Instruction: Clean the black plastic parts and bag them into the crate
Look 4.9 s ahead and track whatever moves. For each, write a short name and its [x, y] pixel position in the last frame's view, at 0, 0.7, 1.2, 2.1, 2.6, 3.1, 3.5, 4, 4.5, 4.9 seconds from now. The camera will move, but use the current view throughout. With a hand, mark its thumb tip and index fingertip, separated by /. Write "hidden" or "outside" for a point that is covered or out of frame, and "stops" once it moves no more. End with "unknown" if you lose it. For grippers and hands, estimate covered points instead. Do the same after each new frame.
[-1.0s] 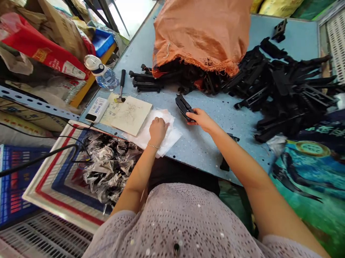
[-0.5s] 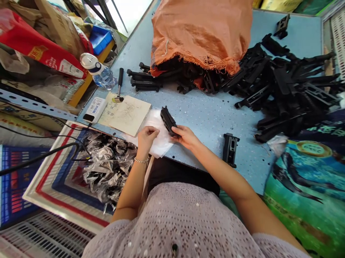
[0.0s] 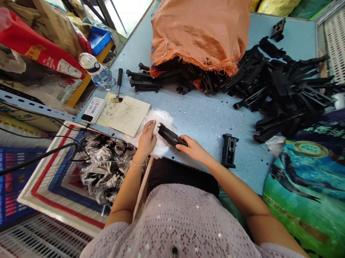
black plastic bracket: [172, 137] [172, 135] [158, 134] [150, 131] [104, 149] hidden hidden hidden hidden hidden
black plastic bracket: [229, 151] [229, 151] [229, 151] [229, 151] [229, 151] [229, 151] [229, 151] [229, 151] [229, 151] [195, 143]
clear plastic bag: [158, 133] [159, 132] [147, 139] [146, 133] [106, 148] hidden hidden hidden hidden hidden
left hand: [152, 135]/[154, 121] [150, 137]/[145, 120] [138, 135]/[136, 127] [154, 145]/[157, 138] [87, 163]/[85, 159] [92, 158]/[86, 157] [134, 136]/[130, 122] [133, 141]/[134, 129] [165, 140]/[167, 140] [162, 136]/[160, 135]
right hand: [174, 146]/[173, 141] [174, 148]/[173, 140] [161, 136]/[158, 138] [159, 147]/[156, 133] [154, 143]/[151, 134] [152, 132]/[150, 121] [148, 134]/[145, 122] [159, 126]/[157, 117] [238, 154]/[235, 151] [196, 142]/[187, 141]

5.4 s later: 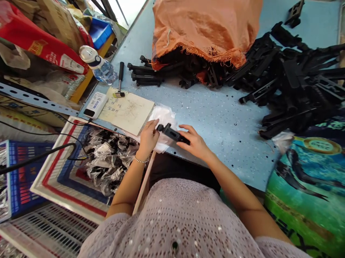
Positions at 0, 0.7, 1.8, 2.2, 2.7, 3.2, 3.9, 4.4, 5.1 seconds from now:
black plastic bracket: hidden hidden hidden hidden hidden hidden [231, 120] [219, 134] [238, 154]
black plastic bracket: hidden hidden hidden hidden hidden hidden hidden [211, 109] [199, 123]
left hand: [152, 131]/[156, 120] [162, 143]/[168, 131] unknown
right hand: [175, 142]/[173, 133] [177, 130]/[171, 124] [164, 151]/[165, 151] [172, 148]/[172, 149] [194, 139]/[191, 142] [195, 125]/[193, 124] [216, 117]/[210, 125] [208, 144]/[207, 150] [201, 122]/[197, 128]

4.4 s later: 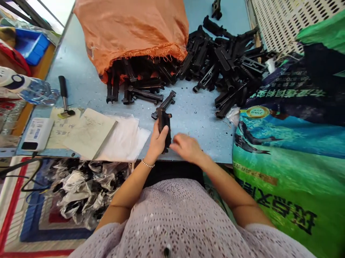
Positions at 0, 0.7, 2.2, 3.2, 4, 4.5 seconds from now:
black plastic bracket: [164, 129] [194, 140] stops
black plastic bracket: [164, 105] [156, 122] [182, 140] stops
black plastic bracket: [146, 96] [146, 96] [155, 131] [173, 139] stops
black plastic bracket: hidden hidden [145, 84] [139, 112] [152, 135] [163, 143]
left hand: [165, 128]/[166, 120] [151, 124]/[151, 116] [153, 125]/[154, 124] [139, 110]/[137, 105] [148, 126]/[144, 118] [157, 120]/[153, 110]
right hand: [170, 138]/[174, 144] [160, 120]/[160, 125] [152, 106]/[157, 114] [153, 118]/[153, 113] [173, 109]/[175, 108] [185, 101]/[195, 84]

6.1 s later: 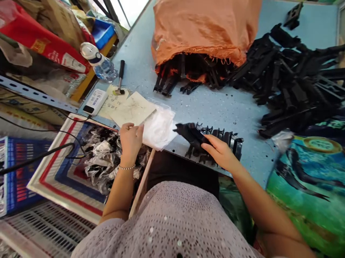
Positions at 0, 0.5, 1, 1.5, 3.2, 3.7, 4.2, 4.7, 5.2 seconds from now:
black plastic bracket: [196, 150] [196, 150] [196, 150] [196, 150] [194, 140] [189, 135] [161, 124] [164, 140] [162, 140]
black plastic bracket: [193, 136] [174, 129] [164, 121] [162, 133] hidden hidden hidden hidden hidden
clear plastic bag: [158, 128] [158, 128] [153, 130] [151, 133] hidden hidden hidden hidden hidden
clear plastic bag: hidden hidden hidden hidden [156, 127] [161, 125] [155, 134] stops
left hand: [143, 127]/[143, 130] [146, 128]/[140, 126] [143, 127]/[141, 128] [134, 131]/[139, 128] [93, 145]/[92, 142] [156, 132]/[158, 133] [149, 129]/[148, 128] [140, 134]/[146, 123] [142, 145]/[150, 136]
right hand: [197, 144]/[193, 138] [176, 134]/[170, 137] [163, 127]/[155, 132] [162, 138]/[168, 138] [191, 145]/[196, 138] [190, 143]/[189, 135] [160, 133]/[160, 133] [168, 144]/[164, 145] [165, 143]/[162, 137]

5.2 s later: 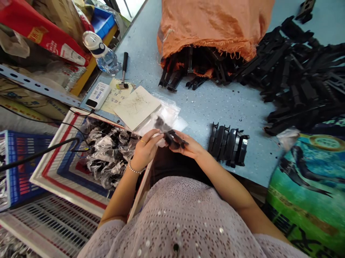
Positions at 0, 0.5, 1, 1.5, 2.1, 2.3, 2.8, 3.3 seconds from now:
black plastic bracket: [231, 145] [231, 145] [231, 145] [231, 145] [231, 145] [231, 145] [231, 145] [224, 148]
black plastic bracket: [218, 141] [218, 141] [214, 143] [187, 121] [162, 135] [164, 130] [146, 147] hidden
black plastic bracket: [169, 135] [155, 154] hidden hidden hidden hidden hidden hidden
clear plastic bag: [159, 128] [151, 141] hidden hidden hidden hidden hidden hidden
clear plastic bag: hidden [165, 121] [165, 121] [164, 122] [155, 129] [155, 127] [150, 143] hidden
left hand: [148, 139]/[156, 130] [149, 163]/[154, 151] [98, 158]/[89, 162] [159, 131]/[158, 131] [141, 126]/[146, 115] [151, 138]/[158, 126] [138, 164]/[137, 152] [101, 154]/[94, 157]
right hand: [171, 139]/[167, 132] [163, 155]/[158, 150] [220, 135]/[207, 131] [190, 129]/[185, 130] [165, 137]/[166, 138] [164, 132]/[162, 133] [169, 166]/[156, 152] [229, 138]/[220, 135]

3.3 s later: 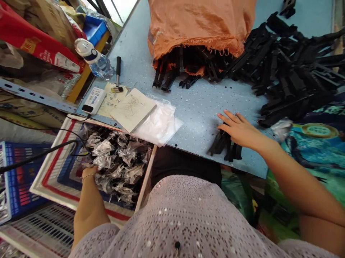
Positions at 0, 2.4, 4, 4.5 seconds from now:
black plastic bracket: [236, 149] [235, 142] [157, 122] hidden
right hand: [225, 133]/[216, 130] [233, 146]/[243, 150] [162, 137]/[157, 130] [182, 138]/[179, 137]

